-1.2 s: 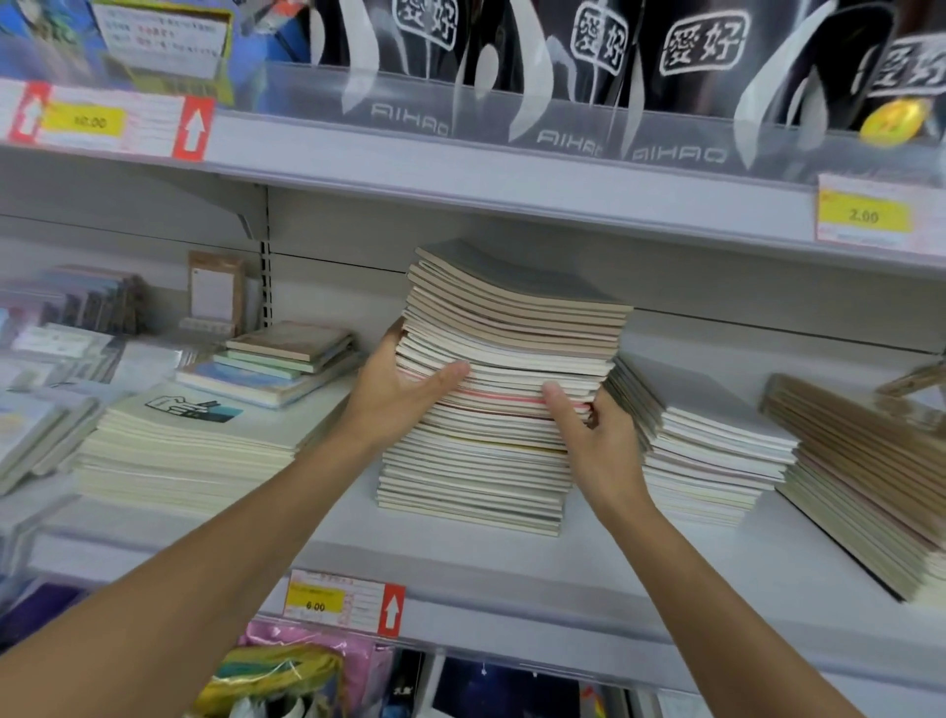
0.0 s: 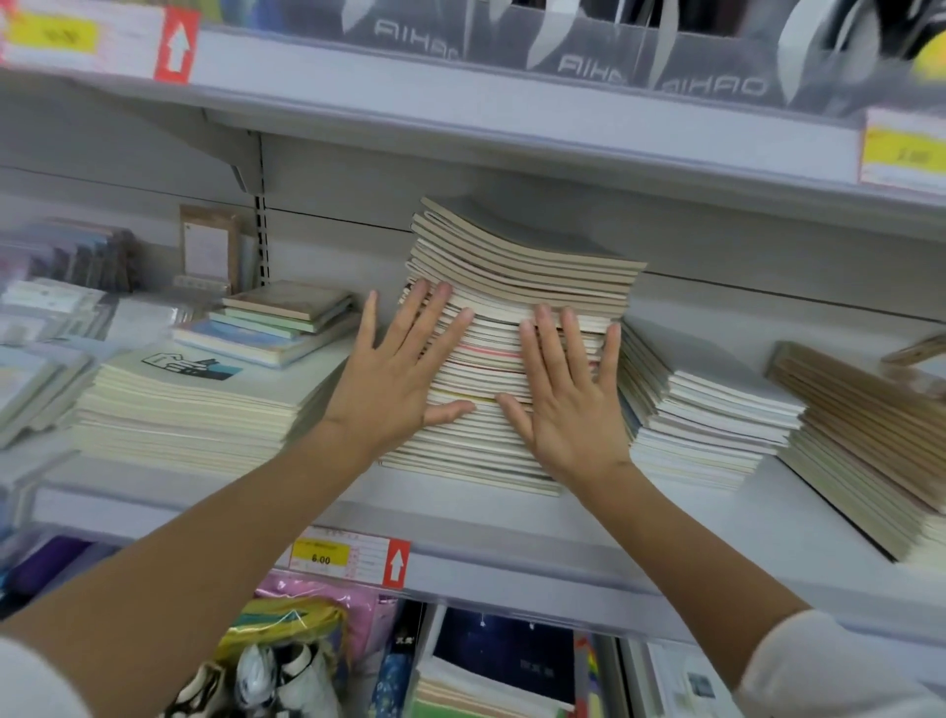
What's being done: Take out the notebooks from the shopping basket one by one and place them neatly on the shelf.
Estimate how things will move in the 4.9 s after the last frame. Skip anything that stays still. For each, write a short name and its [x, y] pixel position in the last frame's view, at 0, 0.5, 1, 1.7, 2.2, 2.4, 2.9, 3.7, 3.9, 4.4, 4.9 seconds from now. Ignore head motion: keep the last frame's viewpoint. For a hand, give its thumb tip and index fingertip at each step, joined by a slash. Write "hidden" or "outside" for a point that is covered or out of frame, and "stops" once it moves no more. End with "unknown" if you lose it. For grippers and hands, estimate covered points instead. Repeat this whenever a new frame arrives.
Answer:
left hand: [474, 400]/[463, 305] [437, 449]/[466, 379] [418, 462]/[465, 375] [594, 436]/[687, 422] [654, 488]/[705, 429] [648, 478]/[698, 426] [719, 395]/[701, 339] [702, 369]/[656, 324] [674, 361]/[648, 343] [661, 484]/[723, 378] [657, 475]/[715, 377]
right hand: [499, 392]/[528, 317] [539, 460]/[528, 391] [530, 476]/[528, 392] [733, 486]/[728, 432] [746, 501]/[726, 436] [741, 493]/[722, 433] [789, 376]/[818, 341] [792, 394]/[760, 400] [771, 397]/[746, 408] [719, 494]/[761, 383] [709, 471]/[753, 380]

